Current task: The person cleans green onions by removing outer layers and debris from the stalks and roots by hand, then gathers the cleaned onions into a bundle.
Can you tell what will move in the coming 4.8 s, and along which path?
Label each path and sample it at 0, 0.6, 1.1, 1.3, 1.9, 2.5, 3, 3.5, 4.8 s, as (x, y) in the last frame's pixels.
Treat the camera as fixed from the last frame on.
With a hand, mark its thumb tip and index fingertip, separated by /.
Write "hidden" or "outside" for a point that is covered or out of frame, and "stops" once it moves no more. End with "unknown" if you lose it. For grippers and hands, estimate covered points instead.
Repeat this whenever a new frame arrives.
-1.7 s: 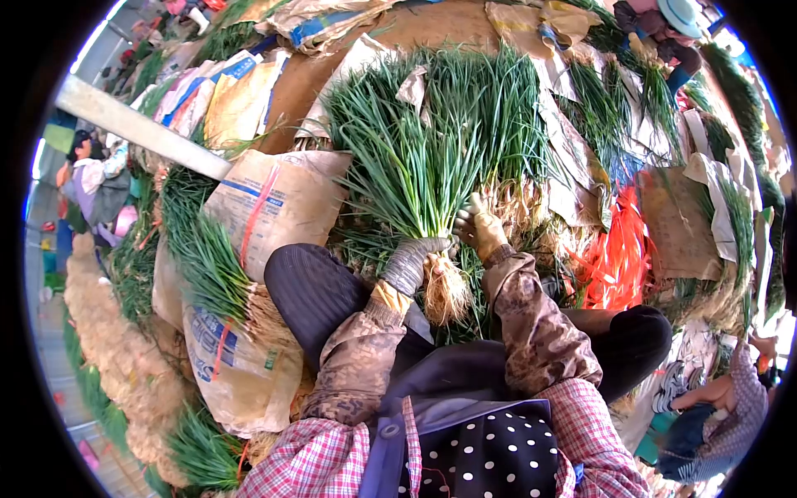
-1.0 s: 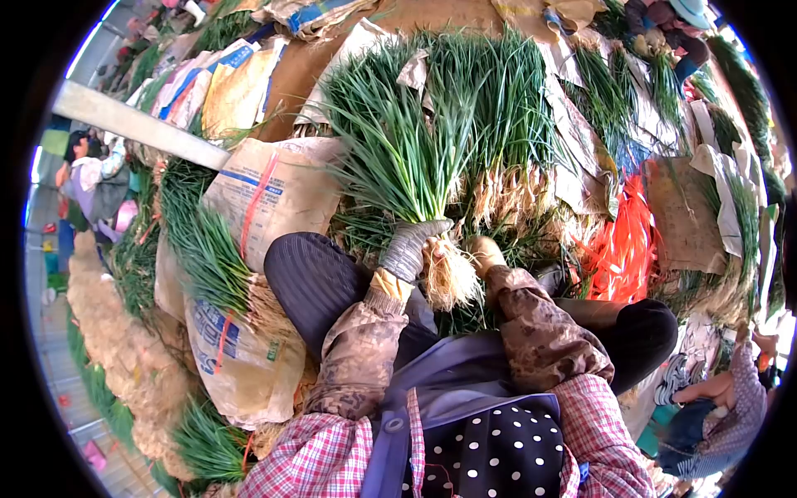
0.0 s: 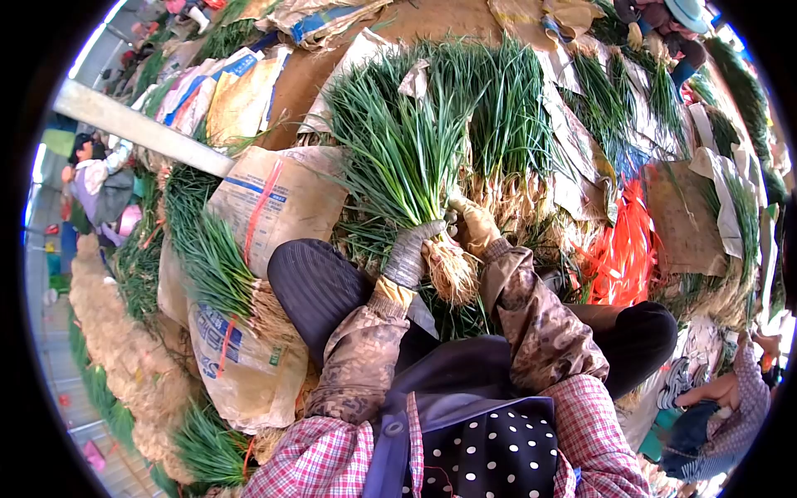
left hand: (442, 226)/(448, 220) (440, 222)/(455, 213) (437, 211)/(446, 205) (448, 222)/(453, 216) (447, 217)/(456, 214) (436, 215)/(453, 206) (440, 215)/(451, 217) (444, 215)/(454, 217) (439, 219)/(460, 212)
right hand: (451, 200)/(449, 200) (461, 188)/(468, 173) (479, 200)/(493, 196) (475, 207)/(483, 209) (467, 193)/(455, 195) (472, 247)/(468, 240) (494, 165)/(498, 163) (497, 225)/(495, 229) (461, 258)/(456, 256)

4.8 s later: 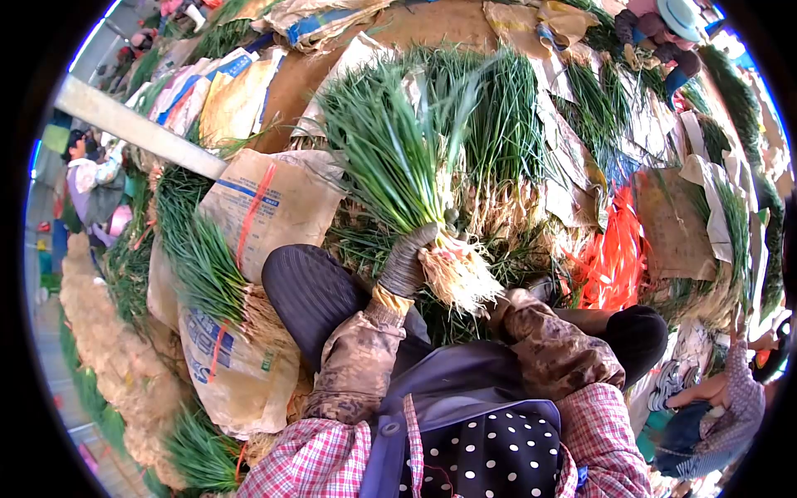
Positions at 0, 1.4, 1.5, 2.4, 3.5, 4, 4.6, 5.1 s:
large bunch of green onions: (411, 193) (417, 193) (417, 191) (423, 196) (423, 200) (430, 202) (429, 193) (421, 198)
left hand: (436, 227)/(455, 220) (438, 224)/(456, 218) (437, 223)/(454, 220) (444, 229)/(454, 228) (448, 232)/(455, 228) (451, 239)/(456, 250) (446, 236)/(459, 233) (435, 227)/(461, 225)
right hand: (455, 264)/(449, 263) (457, 238)/(448, 236) (465, 230)/(467, 226) (461, 197)/(452, 200) (468, 244)/(469, 243) (466, 209)/(466, 210) (465, 219)/(466, 209) (522, 279)/(525, 265)

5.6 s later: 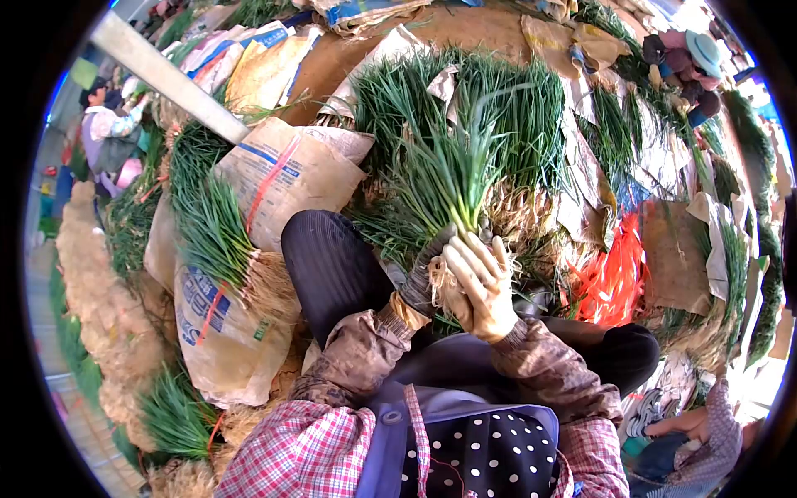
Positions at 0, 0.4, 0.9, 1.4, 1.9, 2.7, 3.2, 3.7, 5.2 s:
large bunch of green onions: (458, 202) (371, 195) (426, 218) (421, 232) (454, 236) (469, 257) (464, 257) (450, 258) (476, 269)
left hand: (442, 236)/(464, 219) (383, 294)/(402, 286) (385, 323)/(409, 328) (391, 334)/(426, 333) (420, 343)/(457, 337) (440, 345)/(470, 337) (441, 347)/(467, 339) (436, 345)/(459, 337) (468, 352)/(470, 330)
right hand: (456, 286)/(453, 248) (478, 358)/(458, 322) (490, 253)/(515, 200) (541, 267)/(544, 255) (528, 211)/(541, 182) (543, 192)/(547, 185) (521, 239)/(521, 220) (588, 213)/(593, 196) (589, 208)/(586, 206)

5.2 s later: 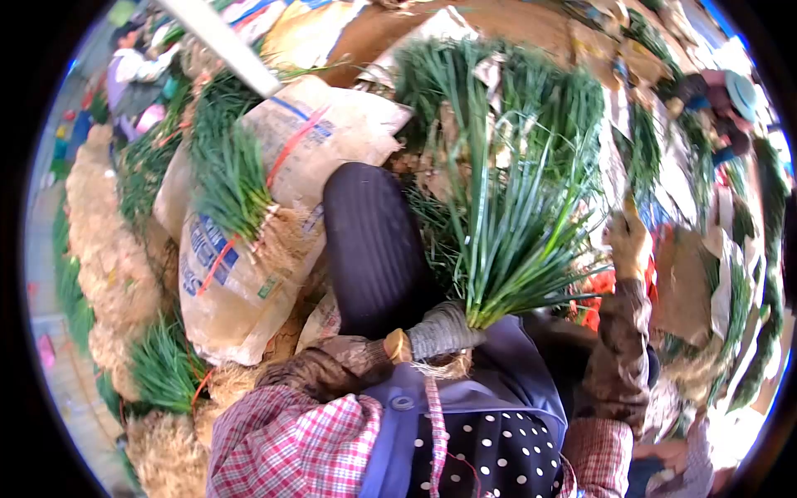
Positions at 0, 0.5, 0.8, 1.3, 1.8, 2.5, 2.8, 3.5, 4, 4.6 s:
large bunch of green onions: (504, 255) (405, 164) (220, 135) (242, 198) stops
pile of loose onion leaf scraps: (486, 254) (486, 254) (486, 254) (486, 254) (486, 254) (486, 254) (486, 254) (473, 264) (473, 260) (458, 253)
left hand: (482, 338)/(486, 317) (442, 226)/(455, 214) (230, 159)/(245, 146) (244, 222)/(252, 224) (234, 195)/(205, 192) (476, 183)/(468, 161) (502, 232)/(495, 206) (481, 327)/(489, 300) (493, 324)/(493, 316) (481, 306)/(492, 293)
right hand: (619, 216)/(617, 214) (490, 268)/(477, 246) (465, 271)/(462, 287) (466, 285)/(461, 278) (452, 264)/(455, 239) (456, 331)/(453, 320) (470, 330)/(470, 317) (638, 347)/(642, 339) (649, 395)/(656, 387) (563, 335)/(571, 322)

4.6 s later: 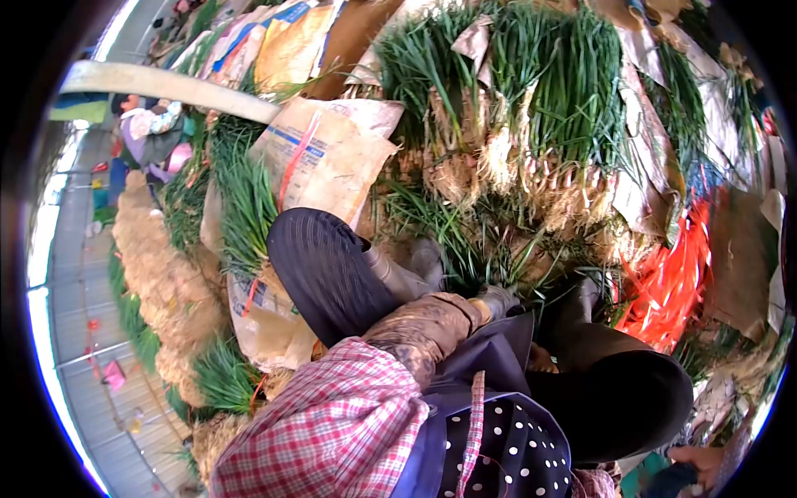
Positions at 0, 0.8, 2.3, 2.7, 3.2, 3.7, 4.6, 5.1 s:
small bunch of green onions: hidden hidden (537, 181) (406, 155) (396, 142) (399, 145) (440, 169) (431, 160)
pile of loose onion leaf scraps: (479, 249) (507, 261) (531, 302) hidden hidden hidden hidden hidden
left hand: (506, 307)/(519, 289) (502, 290)/(489, 267) (551, 190)/(551, 187) (418, 154)/(434, 150) (407, 147)/(432, 140) (424, 156)/(441, 150) (451, 193)/(454, 188) (449, 190)/(449, 184)
right hand: (586, 347)/(597, 331) (528, 306)/(538, 286) (689, 437)/(702, 427) (683, 465)/(697, 455) (663, 464)/(682, 450) (493, 235)/(494, 215) (468, 211)/(470, 202) (505, 135)/(509, 125)

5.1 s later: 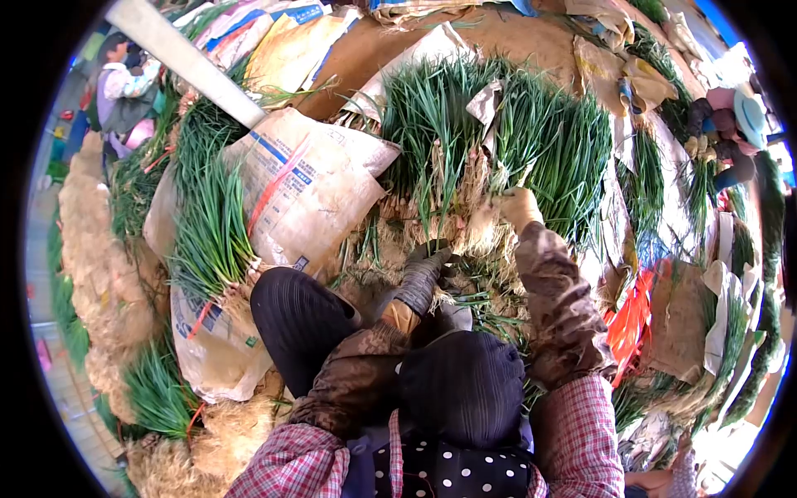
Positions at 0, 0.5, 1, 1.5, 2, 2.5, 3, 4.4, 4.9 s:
small bunch of green onions: (433, 218) (440, 225) (471, 229) (489, 234) (477, 225) (480, 227) (463, 225) (451, 209) (462, 224)
left hand: (447, 252)/(446, 244) (455, 250)/(455, 242) (499, 261)/(494, 256) (503, 262)/(500, 260) (496, 263)/(492, 261) (492, 262)/(489, 263) (475, 260)/(473, 257) (476, 250)/(474, 249) (483, 266)/(479, 263)
right hand: (497, 203)/(501, 194) (580, 262)/(592, 248) (513, 256)/(517, 261) (511, 241)/(500, 247) (524, 213)/(526, 217) (505, 240)/(498, 246) (495, 283)/(493, 282) (502, 198)/(507, 197) (490, 260)/(492, 259)

